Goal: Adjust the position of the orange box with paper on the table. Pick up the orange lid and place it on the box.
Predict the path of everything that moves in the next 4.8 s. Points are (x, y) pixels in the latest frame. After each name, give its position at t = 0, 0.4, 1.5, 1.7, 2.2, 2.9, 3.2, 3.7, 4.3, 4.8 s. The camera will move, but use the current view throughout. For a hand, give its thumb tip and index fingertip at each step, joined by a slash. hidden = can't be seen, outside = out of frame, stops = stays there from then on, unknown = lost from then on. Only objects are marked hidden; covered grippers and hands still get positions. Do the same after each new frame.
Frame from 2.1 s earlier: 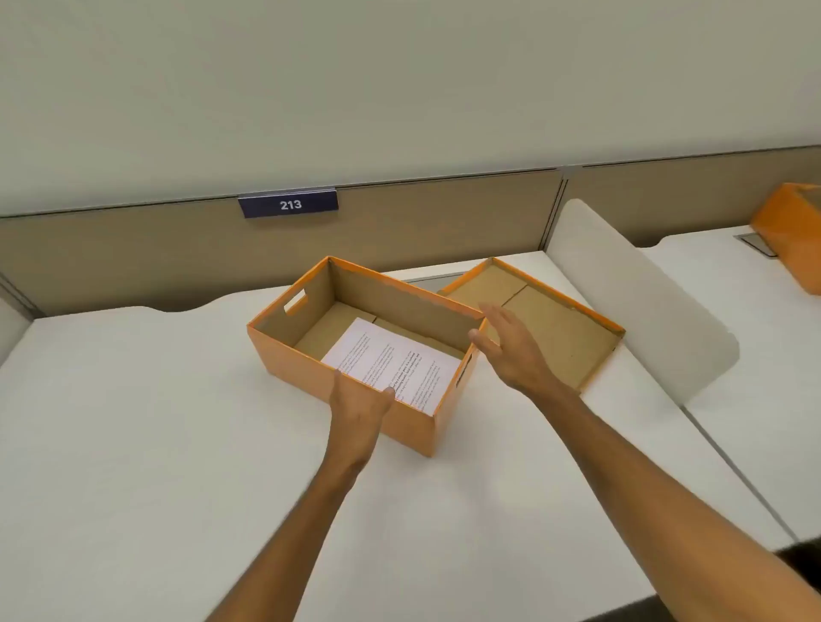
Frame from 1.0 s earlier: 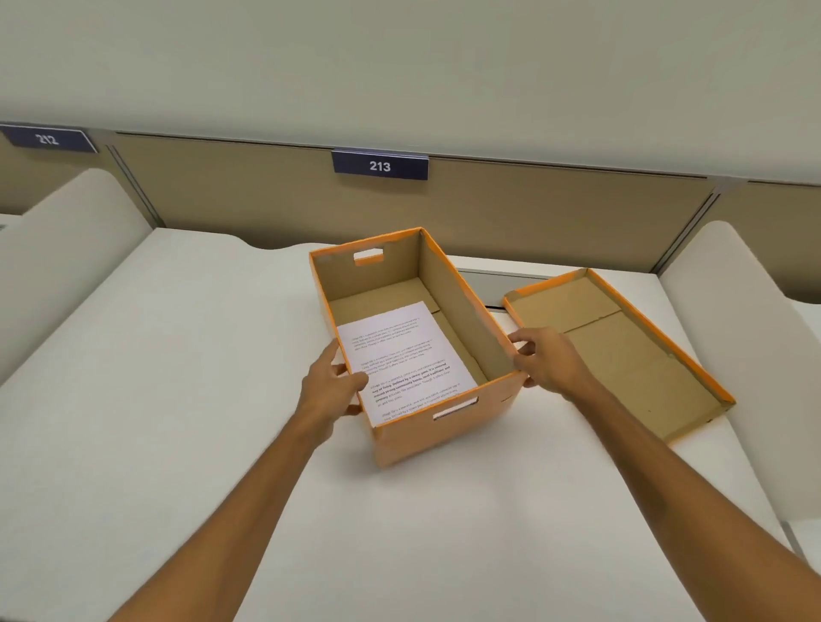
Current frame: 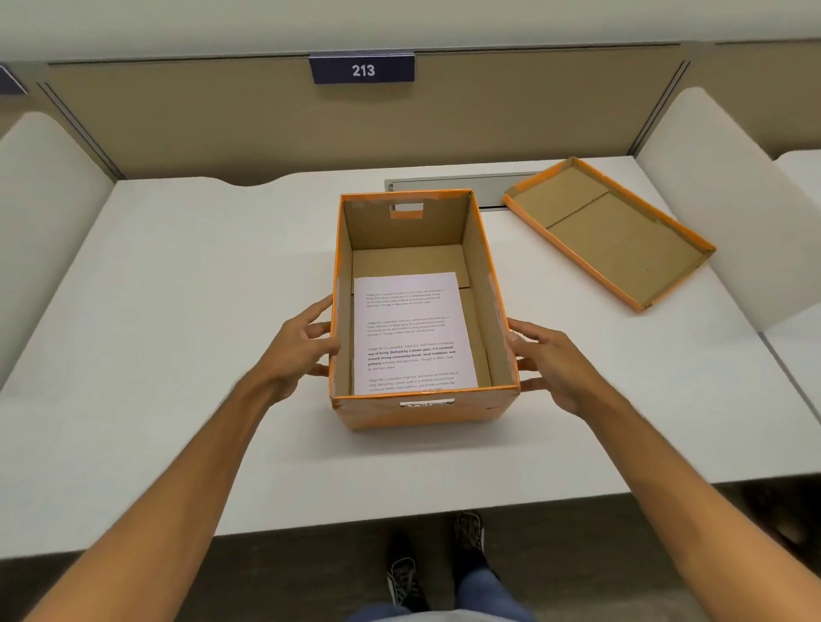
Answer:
orange box lid: (608, 232) (608, 232) (608, 232) (608, 232) (615, 222) (632, 192) (634, 151) (617, 153) (524, 203) (442, 259)
left hand: (345, 340)/(338, 294) (346, 345)/(340, 293) (527, 285)/(530, 259) (583, 267)/(583, 246) (601, 285)/(593, 274) (612, 261)/(601, 265) (612, 242)/(595, 254) (557, 220)/(542, 224) (472, 238)/(456, 234) (372, 284)/(358, 279)
right hand: (505, 330)/(491, 316) (511, 338)/(494, 323) (603, 287)/(605, 281) (628, 279)/(630, 271) (626, 292)/(625, 290) (672, 238)/(670, 238) (710, 197)/(714, 192) (771, 173)/(741, 173) (630, 228)/(634, 216) (545, 290)/(545, 277)

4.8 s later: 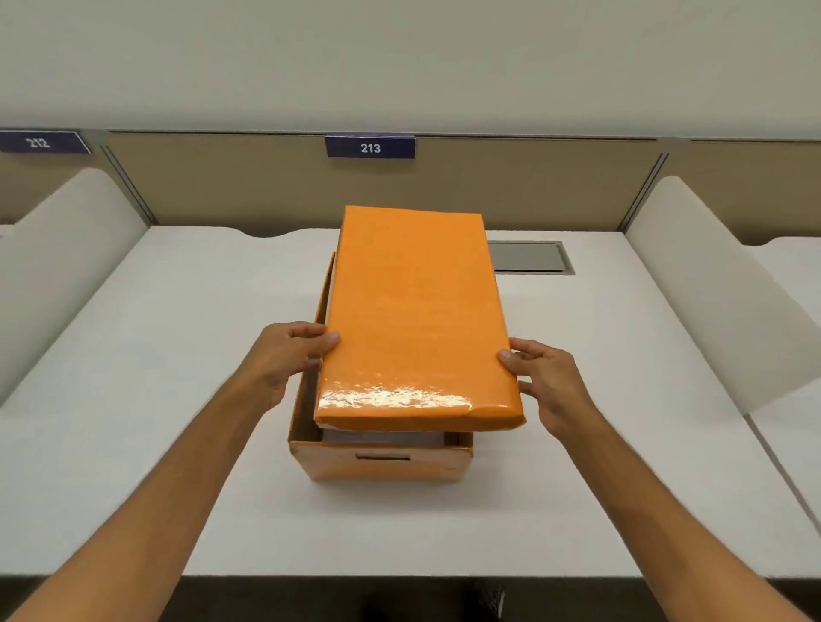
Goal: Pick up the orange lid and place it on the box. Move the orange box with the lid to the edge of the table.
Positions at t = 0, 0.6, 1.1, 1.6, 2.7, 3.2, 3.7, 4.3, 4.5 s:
orange box lid: (416, 315) (389, 342) (388, 344) (390, 344) (394, 355) (393, 355) (390, 348) (389, 340) (382, 328)
left hand: (337, 333)/(329, 328) (304, 363)/(302, 354) (307, 371)/(310, 359) (312, 349)/(302, 335) (334, 271)/(327, 279) (332, 273)/(317, 274) (322, 349)/(309, 330) (332, 371)/(306, 338) (323, 359)/(297, 328)
right hand: (501, 352)/(507, 340) (465, 385)/(472, 370) (466, 385)/(457, 376) (471, 350)/(483, 346) (458, 267)/(461, 265) (456, 269)/(459, 273) (455, 333)/(465, 322) (440, 372)/(465, 346) (432, 356)/(456, 329)

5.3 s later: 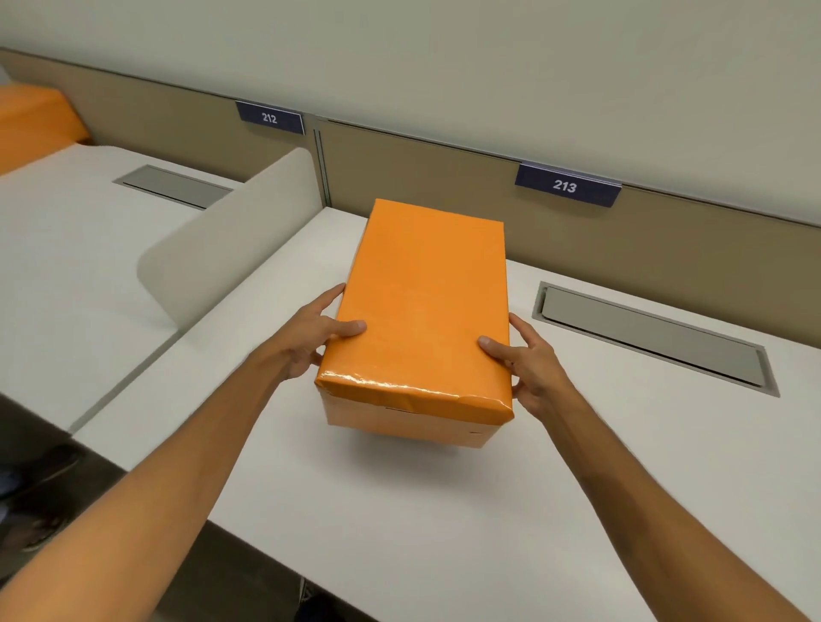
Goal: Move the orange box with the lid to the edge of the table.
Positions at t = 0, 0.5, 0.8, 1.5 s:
orange cardboard box with paper: (408, 422) (314, 331) (293, 305) (291, 300)
orange box lid: (427, 301) (347, 239) (326, 224) (323, 222)
left hand: (367, 323)/(344, 288) (292, 249)/(289, 225) (274, 234)/(278, 213) (276, 231)/(275, 215)
right hand: (480, 340)/(506, 316) (377, 270)/(414, 263) (347, 249)/(385, 246) (343, 242)/(380, 241)

